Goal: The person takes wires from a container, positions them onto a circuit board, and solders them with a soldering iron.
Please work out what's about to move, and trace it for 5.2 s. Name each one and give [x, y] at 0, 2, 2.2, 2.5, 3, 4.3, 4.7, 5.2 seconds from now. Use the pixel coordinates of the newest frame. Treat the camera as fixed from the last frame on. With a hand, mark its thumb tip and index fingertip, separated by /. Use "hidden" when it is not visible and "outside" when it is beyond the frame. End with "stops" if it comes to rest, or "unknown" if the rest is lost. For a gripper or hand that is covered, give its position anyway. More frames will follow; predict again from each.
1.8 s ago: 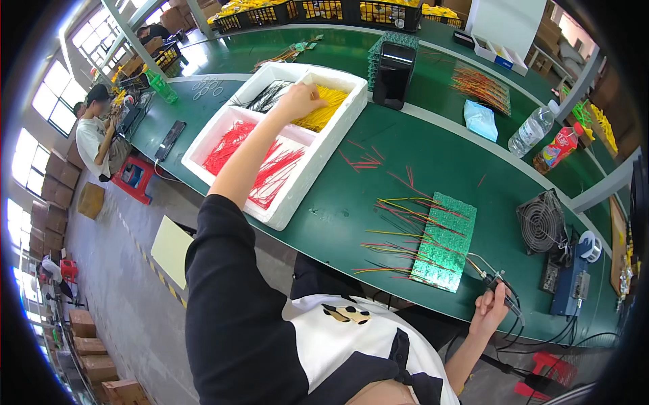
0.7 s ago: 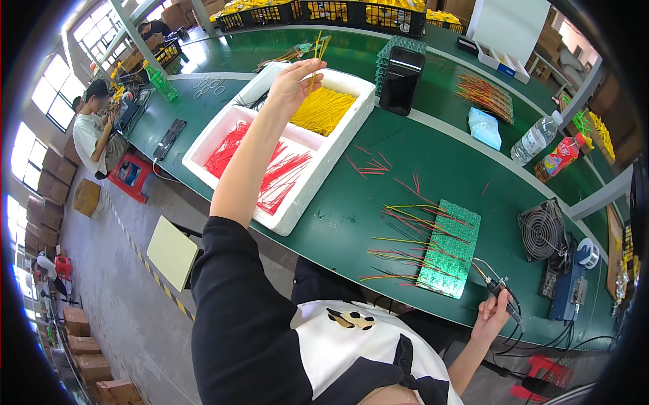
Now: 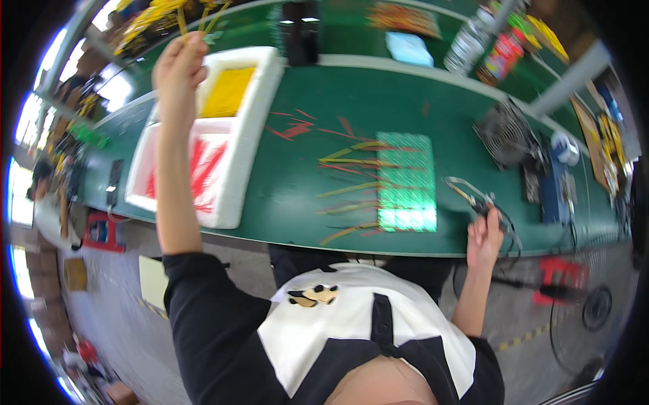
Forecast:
soldering iron with solder feed tube: [482, 208] [460, 154] [459, 155] [461, 154] [472, 155] hidden [462, 173] [461, 174]
bunch of yellow wires: [195, 28] [377, 148] [377, 148] [377, 149] [378, 143] [382, 169] stops
left hand: [201, 40]/[207, 36] [372, 149]/[375, 144] unknown
right hand: [494, 212]/[487, 203] [466, 147]/[467, 153] [465, 148]/[467, 155] [467, 145]/[466, 153] [482, 147]/[475, 152] unknown

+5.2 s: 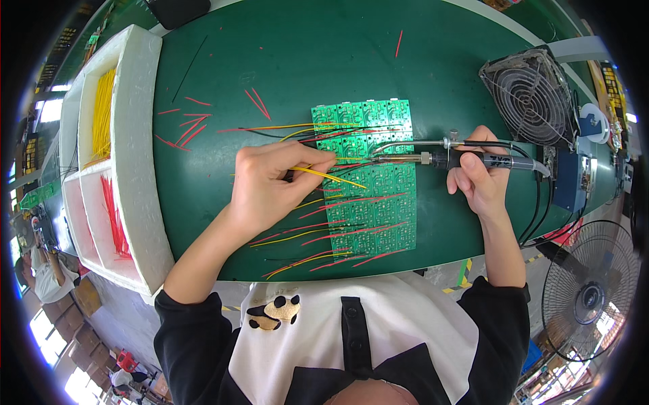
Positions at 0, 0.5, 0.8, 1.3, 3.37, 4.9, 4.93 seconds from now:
soldering iron with solder feed tube: [455, 159] [468, 153] [483, 156] [469, 154] [454, 161] [472, 155] [473, 153]
bunch of yellow wires: [322, 173] [324, 172] [322, 154] [319, 153] [329, 165] [334, 165] [335, 162]
left hand: [321, 165]/[324, 159] [319, 165]/[328, 155] [311, 158]/[318, 147] [315, 159]/[322, 147] [319, 163]/[328, 155] stops
right hand: [465, 154]/[464, 154] [481, 145]/[475, 147] [500, 151]/[489, 152] [480, 146]/[474, 150] [468, 154]/[465, 156] [486, 147]/[479, 152] [486, 146]/[479, 151]

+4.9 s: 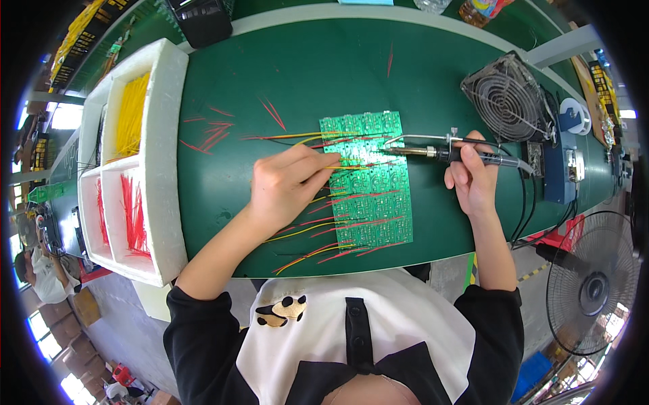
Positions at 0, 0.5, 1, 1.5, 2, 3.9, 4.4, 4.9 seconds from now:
soldering iron with solder feed tube: [456, 155] [454, 150] [480, 155] [457, 186] [443, 189] [448, 198] [451, 196] [461, 220]
bunch of yellow wires: [339, 167] [342, 169] [285, 123] [327, 183] [335, 193] hidden [335, 194] [328, 222]
left hand: [328, 166]/[333, 159] [328, 169]/[334, 160] [282, 135]/[285, 128] [320, 185]/[321, 180] [322, 195]/[330, 189] unknown
right hand: [466, 147]/[462, 153] [461, 143]/[462, 150] [483, 154]/[483, 155] [466, 183]/[460, 181] [452, 183]/[451, 187] [456, 192]/[453, 194] [462, 190]/[457, 194] [469, 217]/[465, 218]

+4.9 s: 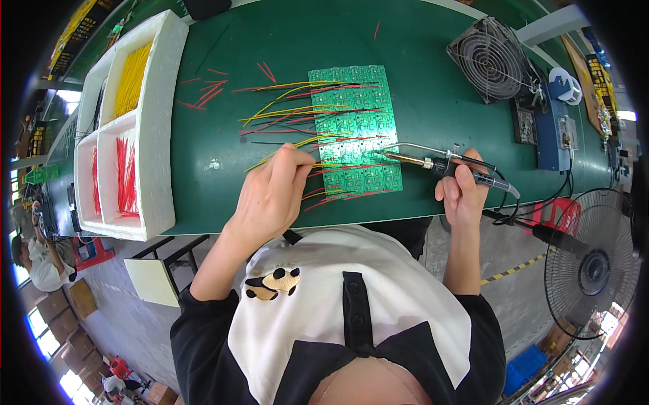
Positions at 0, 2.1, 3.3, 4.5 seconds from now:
soldering iron with solder feed tube: [453, 170] [441, 172] [434, 172] [461, 158]
bunch of yellow wires: [315, 165] [337, 165] [338, 163] hidden
left hand: [303, 169]/[304, 159] [327, 166]/[331, 159] [326, 167]/[330, 160] [117, 167]/[112, 165]
right hand: [460, 166]/[457, 169] [447, 165]/[446, 169] [441, 165]/[441, 169] [476, 157]/[464, 149]

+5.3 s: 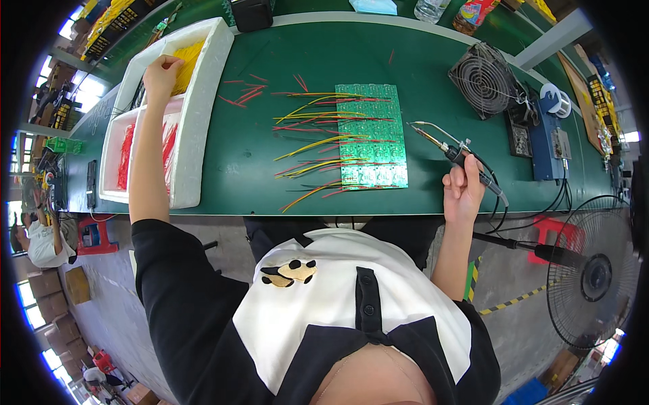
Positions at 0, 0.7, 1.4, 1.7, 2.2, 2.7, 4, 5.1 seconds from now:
soldering iron with solder feed tube: [460, 158] [449, 186] [438, 189] [438, 189] [446, 185] [463, 160] [464, 153] [467, 152]
single yellow wire: [180, 64] [342, 179] [345, 185] [345, 185] [346, 184] [317, 189] stops
left hand: [180, 61]/[177, 61] [329, 183]/[336, 180] [330, 189]/[338, 184] [330, 189]/[338, 185] [332, 190]/[341, 183] [216, 153]/[208, 144] [185, 53]/[181, 52] [155, 124]/[159, 123]
right hand: [473, 158]/[464, 153] [455, 179]/[454, 184] [441, 183]/[445, 188] [441, 184]/[444, 189] [453, 179]/[451, 183] [476, 160]/[466, 154] [477, 155]/[469, 149] [478, 153]/[471, 150]

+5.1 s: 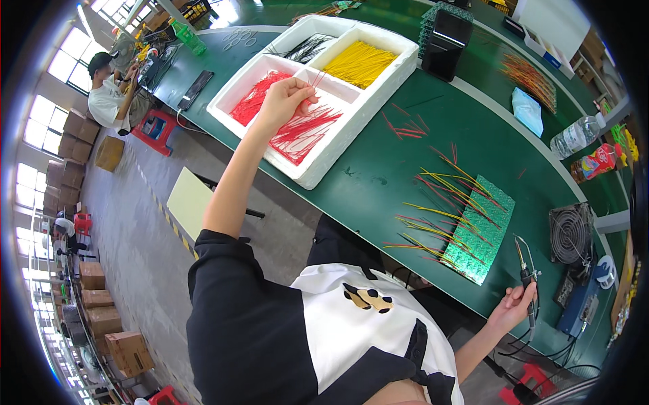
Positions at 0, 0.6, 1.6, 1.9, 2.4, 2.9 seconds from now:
soldering iron with solder feed tube: [527, 280] [527, 278] [527, 276] [531, 278] [535, 227] [525, 228]
bunch of red wires: [309, 93] [311, 100] [279, 69] [328, 43] [478, 169] [473, 183]
left hand: [311, 90]/[313, 92] [317, 116]/[310, 115] [294, 65]/[298, 67] [337, 37]/[342, 49] [475, 174]/[475, 171] [469, 182]/[474, 181]
right hand: [535, 286]/[530, 281] [534, 286]/[531, 279] [534, 284]/[530, 282] [533, 284]/[532, 277] [540, 226]/[537, 225] [531, 224]/[531, 233]

